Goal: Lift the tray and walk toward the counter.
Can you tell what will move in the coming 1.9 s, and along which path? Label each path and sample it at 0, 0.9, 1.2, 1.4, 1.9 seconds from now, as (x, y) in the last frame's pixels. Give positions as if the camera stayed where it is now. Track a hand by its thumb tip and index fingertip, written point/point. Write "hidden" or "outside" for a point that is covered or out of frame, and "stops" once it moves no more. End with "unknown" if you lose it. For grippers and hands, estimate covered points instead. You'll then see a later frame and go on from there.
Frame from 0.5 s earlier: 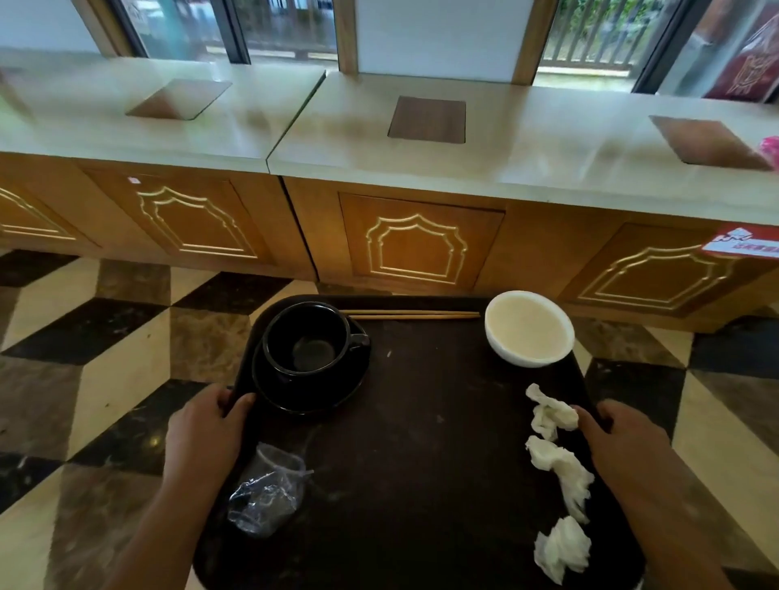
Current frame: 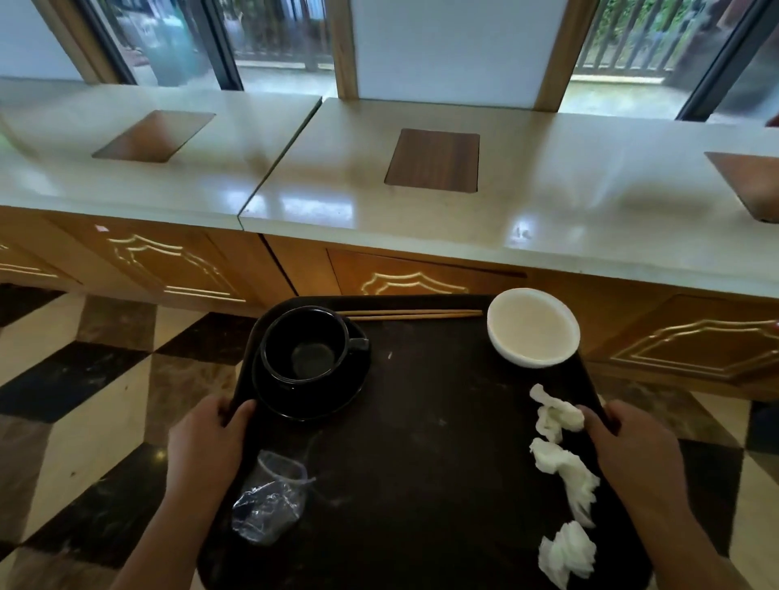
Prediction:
dark brown serving tray: (424, 444) (408, 228) (401, 199) (409, 195) (424, 197)
left hand: (252, 402)/(243, 416) (316, 206)/(309, 216) (322, 179)/(314, 188) (330, 179)/(324, 186) (349, 184)/(344, 189)
right hand: (578, 407)/(593, 440) (514, 223)/(517, 226) (499, 200)/(502, 204) (501, 196)/(505, 199) (506, 204)/(510, 208)

